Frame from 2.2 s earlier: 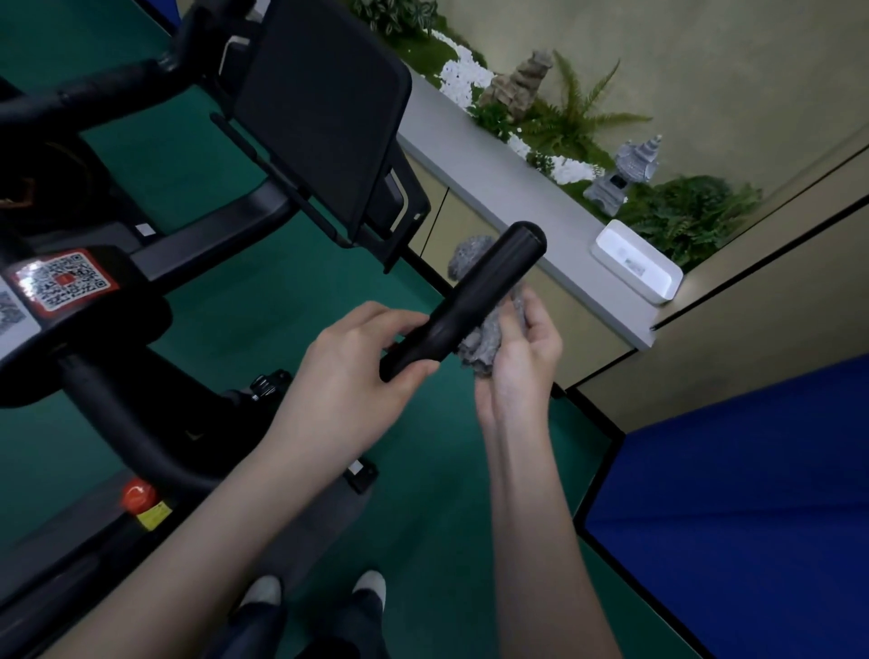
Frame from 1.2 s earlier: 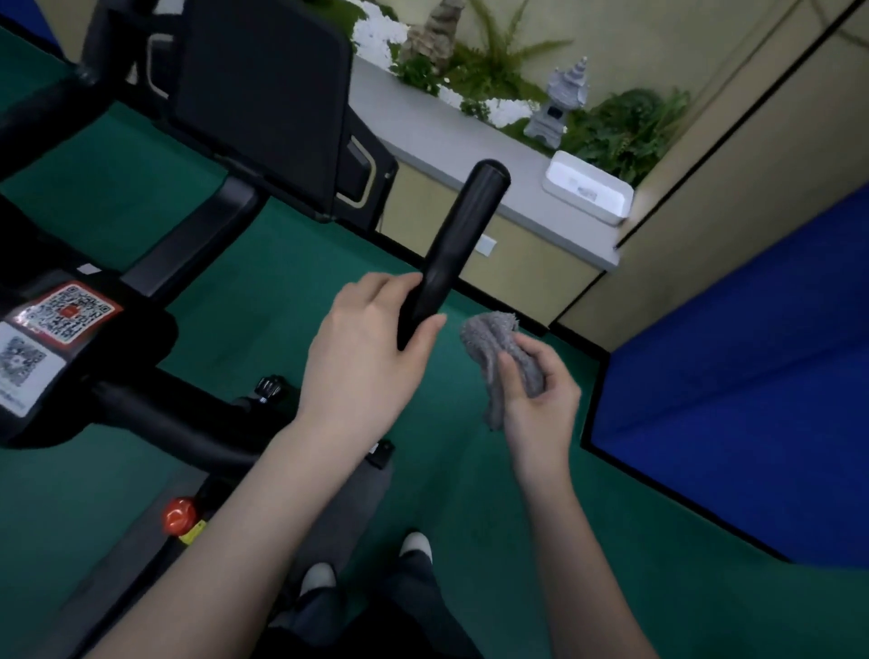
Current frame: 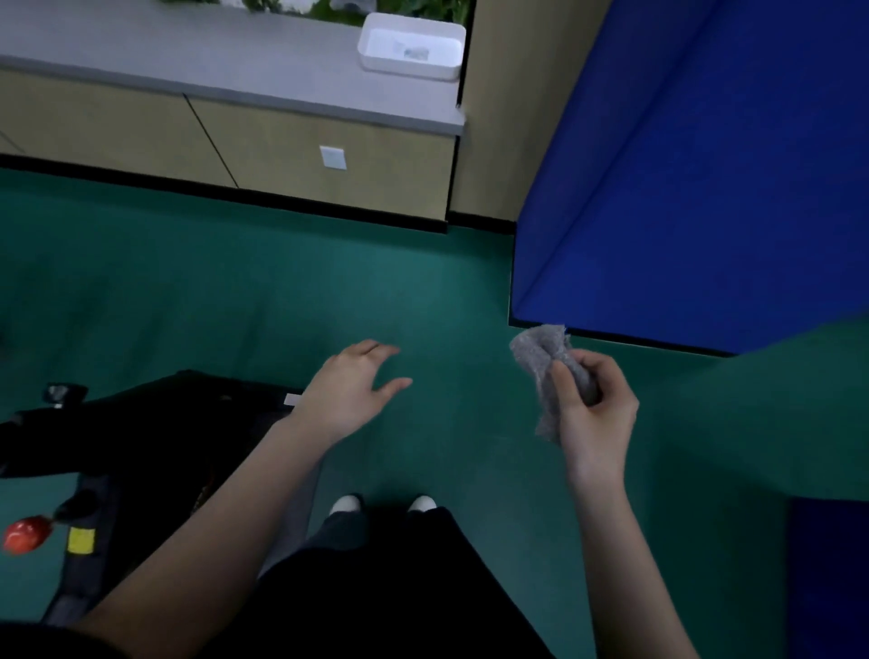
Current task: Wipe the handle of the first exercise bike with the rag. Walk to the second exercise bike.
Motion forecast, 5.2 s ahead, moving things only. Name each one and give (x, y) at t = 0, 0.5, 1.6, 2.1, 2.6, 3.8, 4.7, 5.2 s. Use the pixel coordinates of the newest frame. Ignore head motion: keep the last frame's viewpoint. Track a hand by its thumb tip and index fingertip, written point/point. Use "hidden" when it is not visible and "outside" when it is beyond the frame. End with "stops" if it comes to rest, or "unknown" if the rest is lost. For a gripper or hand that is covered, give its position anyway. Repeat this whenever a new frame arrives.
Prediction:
gray cleaning rag: (547, 367) (527, 287) (360, 56) (317, 7) outside outside outside outside
left hand: (408, 376)/(396, 344) (405, 323)/(391, 298) (295, 163)/(271, 168) (280, 103)/(250, 103) (177, 69)/(152, 75) outside outside outside
right hand: (556, 364)/(561, 359) (535, 288)/(536, 279) (362, 49)/(359, 41) (318, 1)/outside outside outside outside outside

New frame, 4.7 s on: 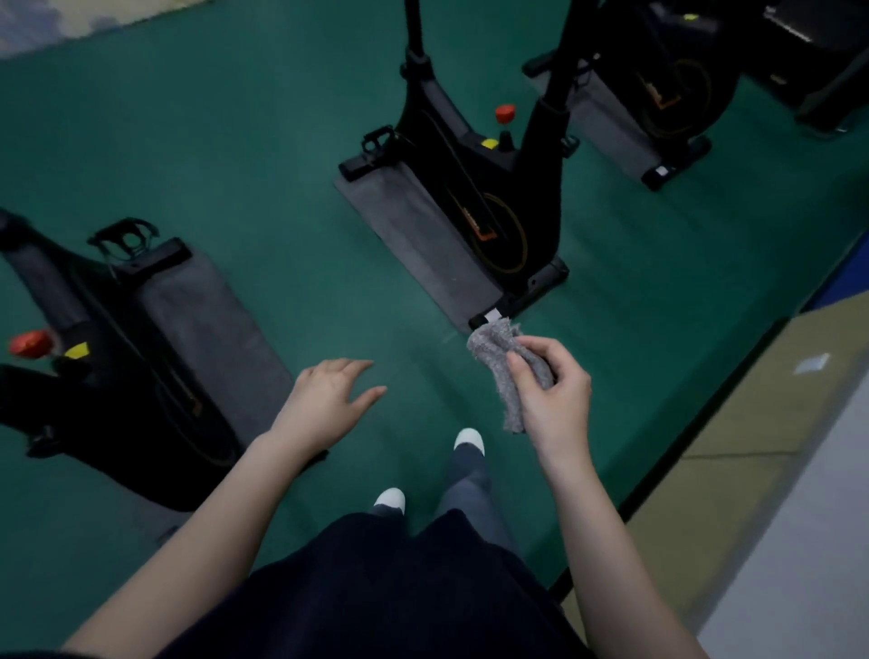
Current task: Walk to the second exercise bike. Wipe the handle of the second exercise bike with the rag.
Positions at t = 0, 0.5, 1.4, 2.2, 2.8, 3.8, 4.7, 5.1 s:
gray cleaning rag: (502, 360) (532, 195) (383, 74) outside outside outside outside outside
left hand: (383, 385)/(368, 357) (423, 277)/(395, 263) (312, 177)/(287, 175) (192, 115)/(164, 131) (157, 99)/(132, 126) (29, 163)/(14, 207) outside/(20, 240) outside
right hand: (511, 355)/(511, 343) (538, 189)/(536, 181) (387, 66)/(382, 59) outside outside outside outside outside

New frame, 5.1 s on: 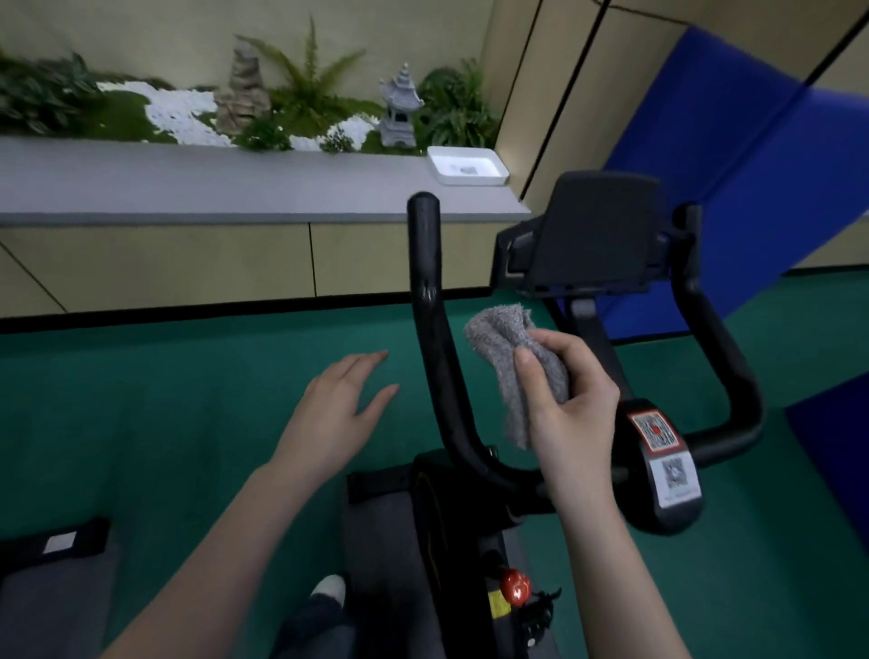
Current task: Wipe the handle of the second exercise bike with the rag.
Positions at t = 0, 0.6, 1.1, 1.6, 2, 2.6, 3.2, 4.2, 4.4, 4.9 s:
gray cleaning rag: (509, 356) (420, 158) (418, 192) (443, 212) (449, 197) (371, 195) (385, 269) (440, 232) (446, 282) (452, 290)
left hand: (395, 384)/(385, 349) (422, 258)/(418, 228) (425, 259)/(415, 232) (426, 276)/(413, 224) (423, 276)/(409, 227) (421, 292)/(419, 278) (420, 305)/(415, 294) (419, 304)/(416, 293) (418, 314)/(413, 292) (422, 323)/(417, 293)
right hand: (522, 351)/(520, 339) (432, 159)/(426, 148) (431, 169)/(427, 190) (455, 203)/(449, 207) (451, 208)/(453, 186) (393, 196)/(384, 196) (396, 257)/(385, 265) (457, 224)/(435, 207) (454, 264)/(441, 248) (463, 292)/(457, 268)

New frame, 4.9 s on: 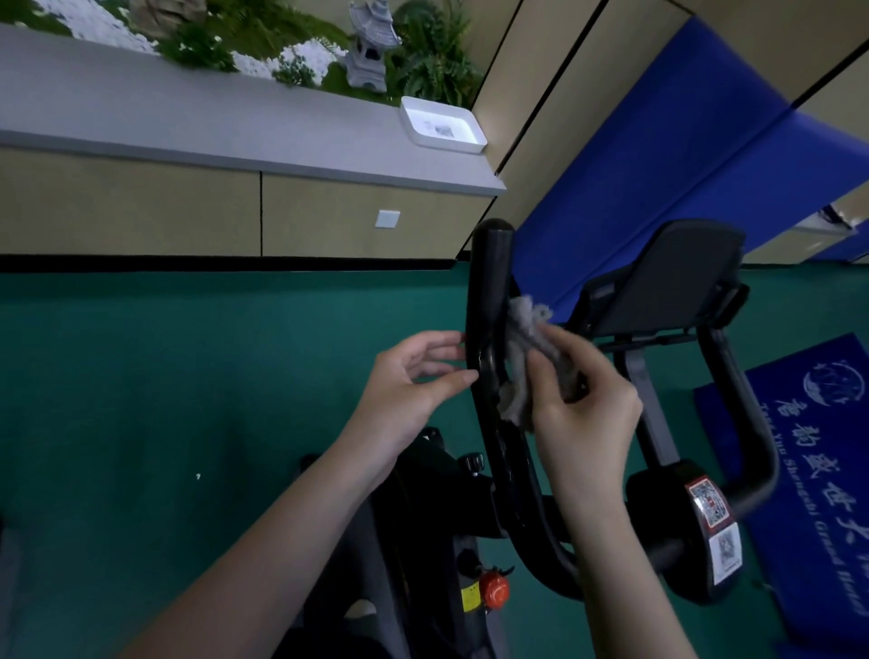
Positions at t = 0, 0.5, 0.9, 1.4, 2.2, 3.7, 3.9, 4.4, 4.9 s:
gray cleaning rag: (527, 347) (504, 358) (533, 358) (544, 355) (533, 366) (487, 347) (502, 390) (555, 372) (526, 391)
left hand: (475, 374)/(469, 336) (475, 384)/(472, 347) (471, 383)/(468, 350) (471, 384)/(470, 350) (473, 382)/(469, 358) (463, 410)/(474, 397) (448, 384)/(461, 358) (481, 307)/(487, 279) (529, 310)/(498, 307)
right hand: (539, 350)/(536, 320) (517, 362)/(499, 345) (547, 364)/(532, 341) (564, 361)/(553, 332) (549, 372)/(533, 344) (521, 344)/(490, 342) (537, 390)/(509, 394) (578, 372)/(562, 345) (530, 395)/(533, 369)

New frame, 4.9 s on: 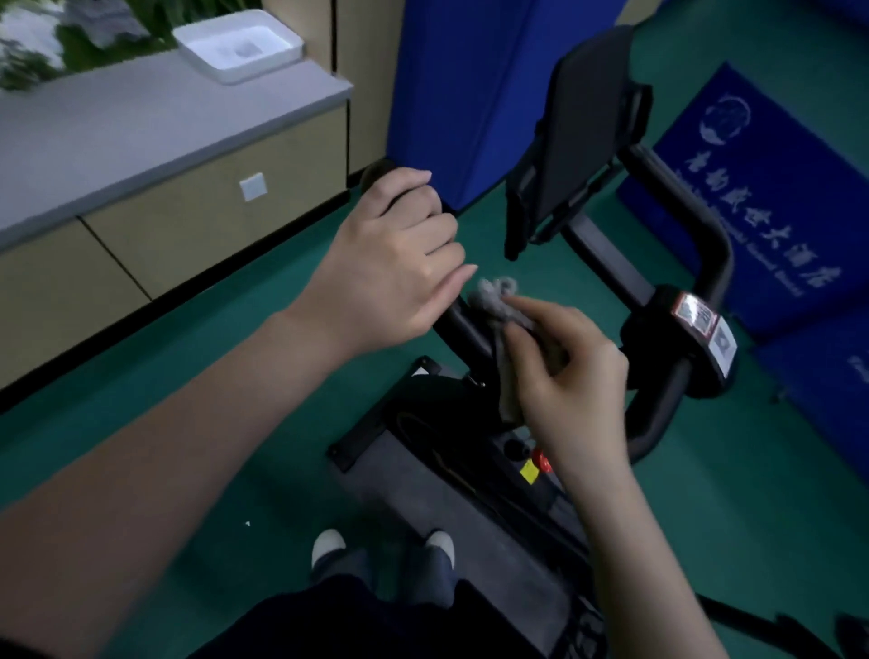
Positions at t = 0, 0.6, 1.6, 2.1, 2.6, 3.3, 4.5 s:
gray cleaning rag: (505, 323) (505, 336) (553, 381) (495, 346) (510, 367) (435, 424) (502, 453)
left hand: (466, 243)/(432, 253) (455, 239)/(427, 251) (456, 239)/(426, 253) (459, 247)/(433, 252) (450, 242)/(436, 253) (449, 245)/(433, 254) (493, 280)/(468, 276)
right hand: (511, 325)/(500, 298) (476, 295)/(454, 294) (550, 387)/(552, 363) (484, 353)/(500, 344) (500, 376)/(517, 368) (433, 415)/(446, 403) (513, 437)/(530, 446)

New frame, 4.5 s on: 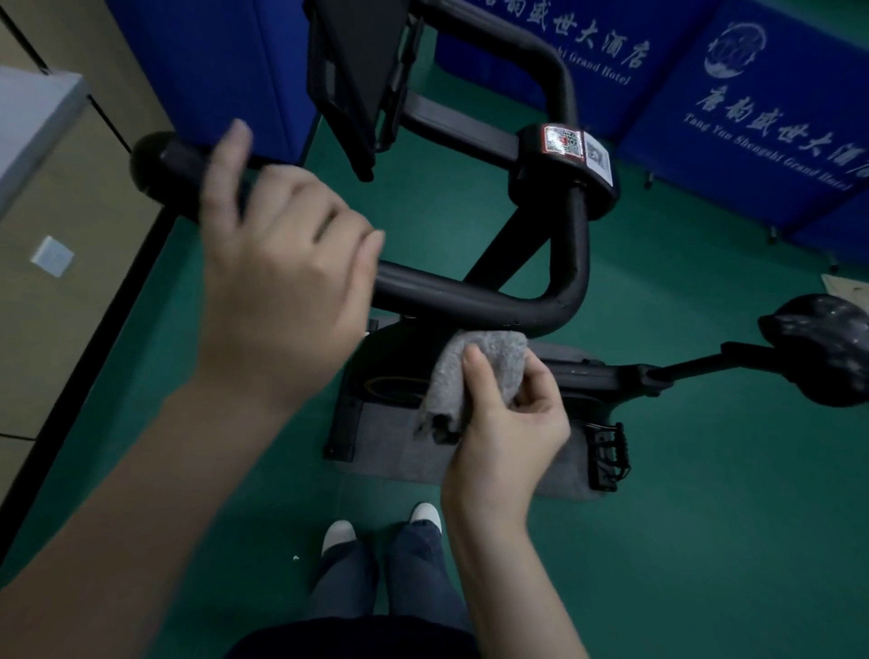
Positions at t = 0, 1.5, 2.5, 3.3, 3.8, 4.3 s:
gray cleaning rag: (468, 370) (525, 331) (540, 289) (550, 269) (588, 283) (598, 261)
left hand: (360, 215)/(335, 225) (430, 267)/(416, 259) (427, 263)/(412, 268) (491, 270)/(466, 279) (484, 265)/(461, 291) (479, 265)/(461, 293)
right hand: (469, 350)/(488, 348) (523, 326)/(540, 289) (517, 277)/(506, 271) (522, 283)/(524, 286) (592, 280)/(575, 265) (603, 258)/(598, 238)

